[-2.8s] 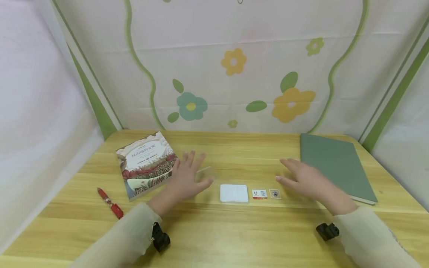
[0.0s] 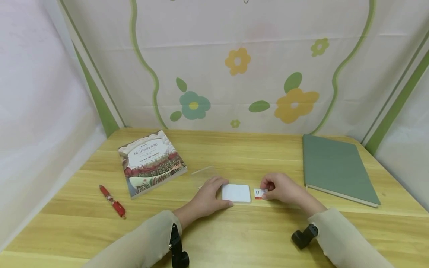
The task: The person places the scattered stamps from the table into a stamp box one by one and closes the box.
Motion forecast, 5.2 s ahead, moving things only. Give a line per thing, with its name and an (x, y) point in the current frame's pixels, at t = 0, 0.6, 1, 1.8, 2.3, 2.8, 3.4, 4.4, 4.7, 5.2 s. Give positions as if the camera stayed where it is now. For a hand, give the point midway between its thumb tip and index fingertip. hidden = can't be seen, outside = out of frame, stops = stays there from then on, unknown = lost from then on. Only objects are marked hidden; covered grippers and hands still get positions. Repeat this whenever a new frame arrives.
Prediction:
white stamp with red stripe: (261, 194) (261, 194) (260, 194) (256, 190) (246, 190) (235, 192) (229, 194) stops
right hand: (263, 195) (264, 195) (264, 194) (261, 191) (250, 190) (240, 190) (232, 192) (232, 192) (234, 188) (259, 182)

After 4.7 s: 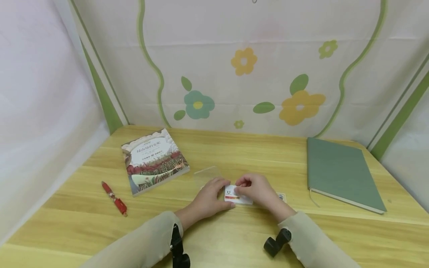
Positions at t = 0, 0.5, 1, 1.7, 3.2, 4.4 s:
right hand: (237, 190) (262, 184) (282, 194) (282, 198) (285, 198) (285, 191)

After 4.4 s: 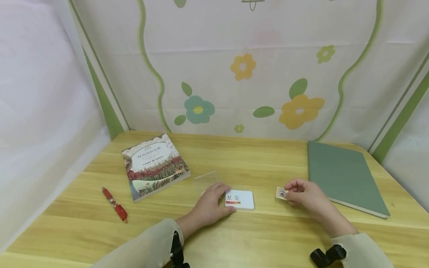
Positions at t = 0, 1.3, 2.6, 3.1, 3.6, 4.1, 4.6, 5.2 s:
small brown stamp: (282, 194) (256, 196) (246, 200) stops
left hand: (233, 201) (233, 200) (233, 200) (228, 194) (202, 177) (200, 184) stops
right hand: (286, 195) (259, 196) (249, 200) (252, 187) (236, 171) (224, 176) (218, 180) (217, 181)

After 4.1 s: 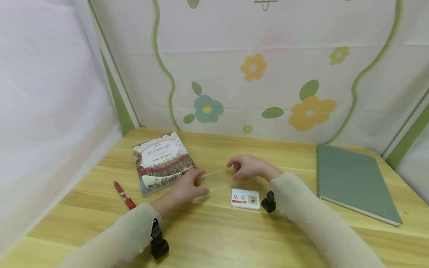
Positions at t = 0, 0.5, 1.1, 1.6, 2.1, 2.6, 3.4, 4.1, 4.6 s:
clear plastic box lid: (217, 181) (216, 180) (216, 181) (221, 174) (234, 179) (244, 192) (246, 197) stops
left hand: (207, 182) (207, 186) (209, 185) (213, 177) (224, 180) (234, 190) (236, 196) stops
right hand: (230, 175) (225, 179) (224, 180) (231, 174) (245, 181) (255, 194) (256, 203) stops

